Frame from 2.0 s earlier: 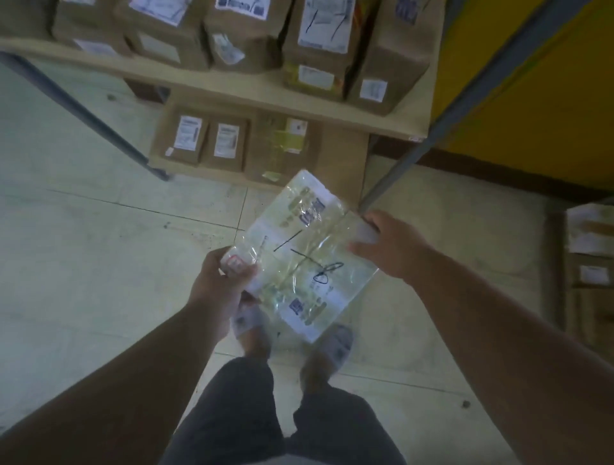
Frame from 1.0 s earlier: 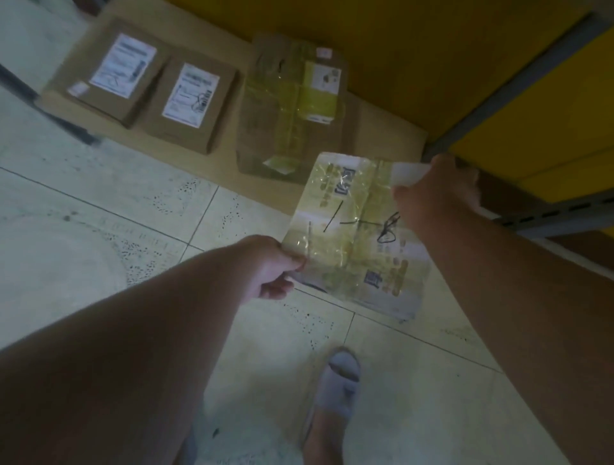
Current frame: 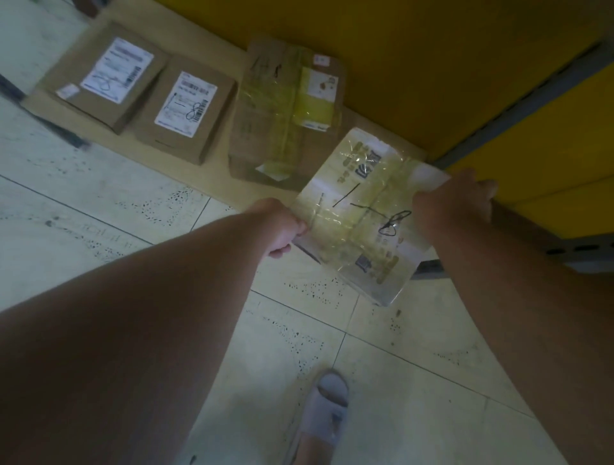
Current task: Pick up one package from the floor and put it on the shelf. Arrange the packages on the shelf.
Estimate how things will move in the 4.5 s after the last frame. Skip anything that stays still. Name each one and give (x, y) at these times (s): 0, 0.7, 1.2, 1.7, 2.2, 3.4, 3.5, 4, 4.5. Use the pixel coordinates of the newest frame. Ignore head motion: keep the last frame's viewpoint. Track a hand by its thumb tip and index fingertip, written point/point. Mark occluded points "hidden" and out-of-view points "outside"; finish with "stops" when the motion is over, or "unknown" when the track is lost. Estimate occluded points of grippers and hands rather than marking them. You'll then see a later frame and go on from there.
white and purple taped box: (369, 216) (367, 186) (359, 177) hidden hidden hidden hidden hidden hidden
left hand: (304, 223)/(296, 222) (314, 188)/(313, 191) (299, 211)/(287, 189) unknown
right hand: (431, 200)/(463, 182) (408, 173)/(417, 160) (363, 186)/(378, 169) unknown

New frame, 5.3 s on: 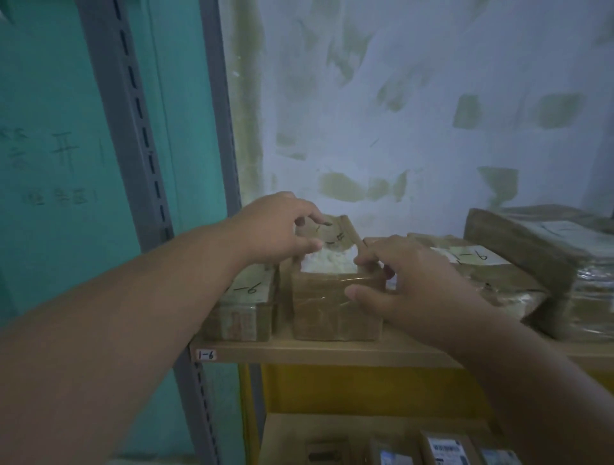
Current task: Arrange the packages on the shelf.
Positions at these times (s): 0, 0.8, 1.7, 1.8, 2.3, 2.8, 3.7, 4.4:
brown taped box with crumpled white label: (336, 283) (320, 288) (323, 297) stops
small brown box with large white label: (382, 254) (382, 254) (382, 254) (421, 283) (412, 294) (408, 300) (406, 293) (406, 293)
crumpled brown parcel marked 1-6: (485, 273) (485, 273) (485, 273) (485, 273) (485, 273) (485, 273) (496, 283) (492, 294)
left hand: (325, 243)/(327, 222) (308, 269)/(308, 250) (376, 255)/(386, 237) (388, 251)/(395, 234) (385, 262)/(392, 246) (392, 263)/(396, 250) (446, 243)/(447, 230) (437, 260)/(437, 254)
right hand: (344, 291)/(349, 263) (340, 305)/(337, 280) (438, 298)/(440, 263) (437, 296)/(440, 262) (417, 297)/(422, 271) (428, 298)/(432, 273) (510, 293)/(507, 263) (500, 316)/(506, 302)

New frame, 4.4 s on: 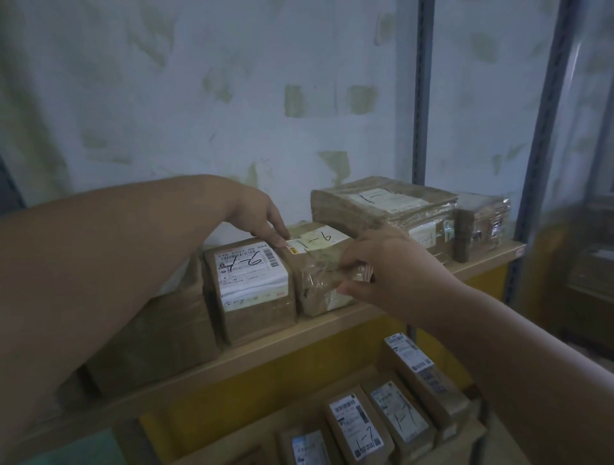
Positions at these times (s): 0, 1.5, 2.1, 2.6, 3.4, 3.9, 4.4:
large tape-wrapped brown box: (386, 216) (398, 231) (400, 236) stops
left hand: (286, 245)/(289, 239) (338, 215)/(339, 191) (341, 212)/(352, 188) (430, 180)/(427, 178) (433, 202)/(435, 193) (455, 190)/(457, 180) (488, 203)/(485, 175)
right hand: (334, 284)/(337, 269) (428, 218)/(427, 199) (458, 209)/(457, 182) (501, 206)/(495, 181) (490, 216)/(492, 202) (524, 192)/(524, 166) (586, 151)/(583, 114)

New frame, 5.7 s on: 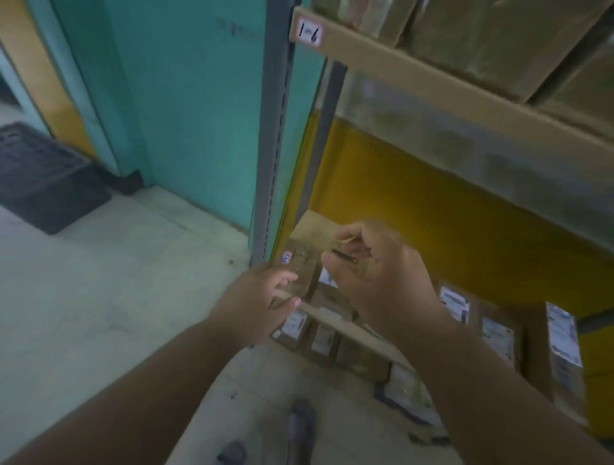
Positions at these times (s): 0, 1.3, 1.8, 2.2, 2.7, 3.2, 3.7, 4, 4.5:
left hand: (300, 298)/(299, 277) (293, 286)/(278, 278) (312, 313)/(304, 300) (329, 302)/(318, 292) (323, 310)/(313, 298) (353, 324)/(341, 308) (379, 323)/(356, 310) (372, 328)/(349, 315) (383, 332)/(357, 316)
right hand: (323, 255)/(332, 240) (305, 270)/(306, 251) (329, 267)/(332, 250) (354, 270)/(351, 250) (349, 274)/(346, 253) (377, 279)/(375, 257) (395, 290)/(395, 273) (390, 294)/(391, 273) (411, 299)/(412, 275)

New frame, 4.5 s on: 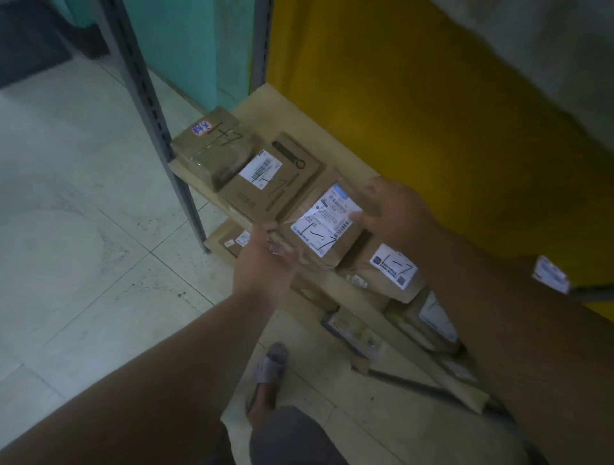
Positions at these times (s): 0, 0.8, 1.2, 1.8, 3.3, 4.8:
brown box with yellow and red tape: (432, 319) (432, 319) (432, 319) (446, 301) (446, 308) (446, 308)
tall narrow box with blue lettering: (537, 283) (537, 283) (537, 283) (537, 283) (565, 374) (554, 397)
left hand: (299, 246)/(275, 221) (375, 293)/(351, 273) (371, 297)/(344, 278) (417, 324)/(390, 305) (505, 396)/(496, 382) (236, 332)/(238, 307)
right hand: (352, 214)/(366, 185) (402, 251)/(412, 226) (411, 252)/(421, 226) (459, 288)/(465, 255) (536, 297)/(543, 277) (296, 309)/(322, 257)

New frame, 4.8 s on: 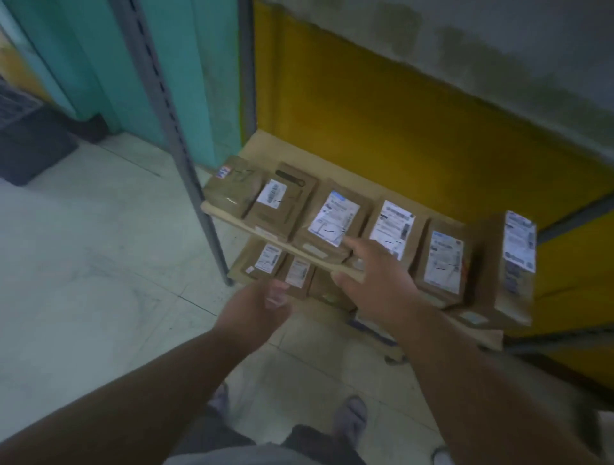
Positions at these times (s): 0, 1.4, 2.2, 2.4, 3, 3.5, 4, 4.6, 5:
flat brown box with label marked 1-8: (297, 275) (297, 275) (297, 275) (297, 275) (297, 275) (294, 274) (290, 276) (289, 278) (290, 288)
left hand: (293, 304)/(288, 289) (248, 278)/(251, 266) (243, 278)/(240, 273) (242, 280)/(240, 271) (273, 278)/(275, 270) (282, 273)/(287, 267) (277, 276)/(280, 271) (274, 277)/(277, 272) (299, 276)/(300, 268)
right hand: (334, 269)/(342, 233) (276, 255)/(281, 246) (262, 261)/(274, 250) (260, 260)/(270, 247) (284, 291)/(289, 287) (291, 296)/(297, 293) (293, 299)/(295, 294) (295, 297)/(297, 293) (317, 298)/(318, 298)

